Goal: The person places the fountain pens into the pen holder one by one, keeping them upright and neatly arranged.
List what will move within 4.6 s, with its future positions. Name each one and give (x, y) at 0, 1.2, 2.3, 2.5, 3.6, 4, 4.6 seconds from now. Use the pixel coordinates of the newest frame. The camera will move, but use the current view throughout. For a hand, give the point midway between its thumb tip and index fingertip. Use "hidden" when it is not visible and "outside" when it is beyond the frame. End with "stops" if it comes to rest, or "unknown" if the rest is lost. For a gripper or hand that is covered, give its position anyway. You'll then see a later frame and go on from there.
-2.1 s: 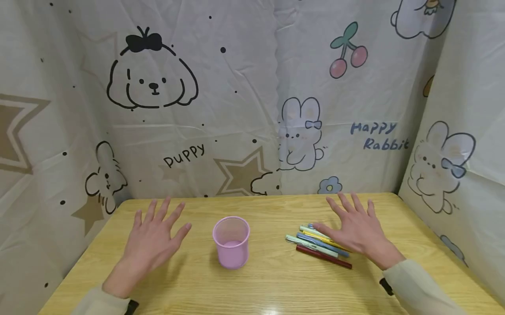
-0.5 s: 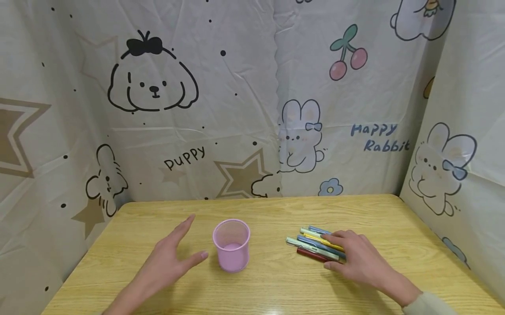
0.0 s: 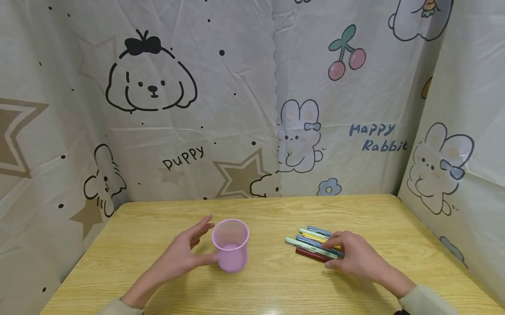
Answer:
right hand: (319, 256) (316, 259) (316, 263) (316, 262) (313, 264) (313, 264) (307, 254)

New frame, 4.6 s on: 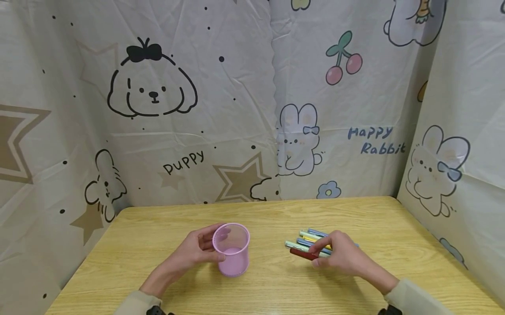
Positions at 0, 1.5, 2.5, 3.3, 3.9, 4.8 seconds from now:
dark red fountain pen: (313, 257) (283, 234) (252, 215) (234, 224) (232, 233) (229, 251)
right hand: (308, 257) (279, 230) (250, 211) (232, 220) (230, 228) (259, 229)

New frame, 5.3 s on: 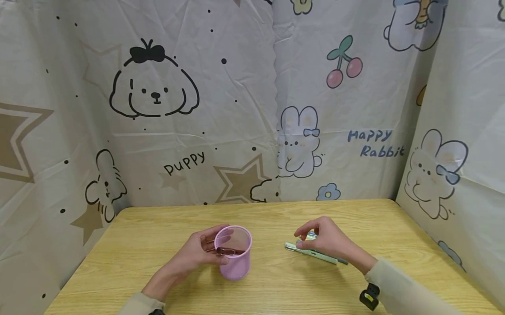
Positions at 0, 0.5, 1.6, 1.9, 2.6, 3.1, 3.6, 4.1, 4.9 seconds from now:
pale green fountain pen: (311, 253) (311, 253) (308, 255) (308, 257) (308, 260) (307, 260) (307, 261) (306, 262) (301, 256)
right hand: (293, 238) (300, 249) (300, 254) (300, 256) (299, 259) (299, 261) (298, 262) (298, 263) (294, 254)

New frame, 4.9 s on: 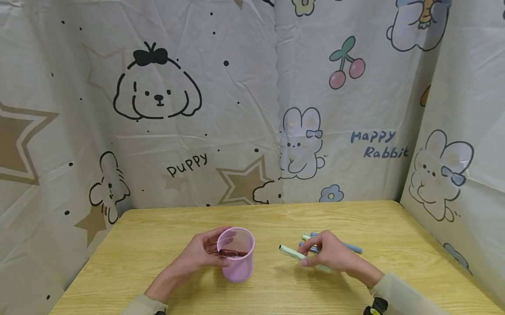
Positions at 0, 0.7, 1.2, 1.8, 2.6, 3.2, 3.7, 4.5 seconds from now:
pale green fountain pen: (304, 258) (298, 253) (291, 248) (280, 237) (258, 218) (243, 219) (238, 225) (237, 230)
right hand: (297, 256) (292, 249) (286, 243) (275, 234) (255, 216) (241, 218) (236, 222) (234, 225)

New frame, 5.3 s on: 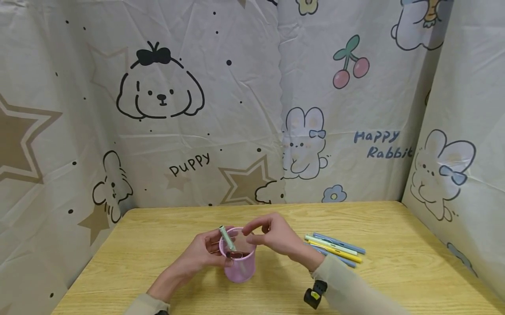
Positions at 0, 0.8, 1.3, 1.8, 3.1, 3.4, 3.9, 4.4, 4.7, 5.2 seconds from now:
blue fountain pen: (326, 254) (326, 254) (326, 254) (326, 254) (326, 258) (327, 261) stops
right hand: (245, 233) (303, 243) (320, 250) (321, 252) (322, 257) (322, 260) (320, 264) stops

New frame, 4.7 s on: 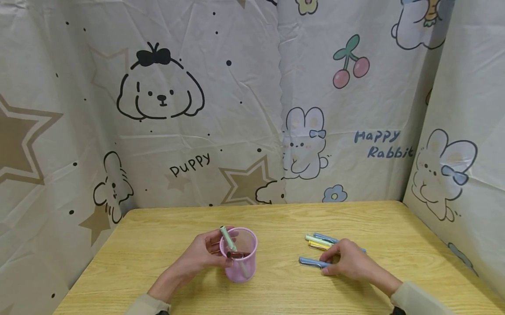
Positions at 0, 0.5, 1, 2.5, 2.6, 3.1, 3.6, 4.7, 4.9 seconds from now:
blue fountain pen: (325, 265) (326, 266) (322, 265) (305, 253) (303, 252) (295, 246) (288, 241) (251, 220) (248, 221)
right hand: (318, 265) (318, 267) (317, 264) (299, 250) (298, 249) (291, 242) (284, 237) (251, 218) (248, 219)

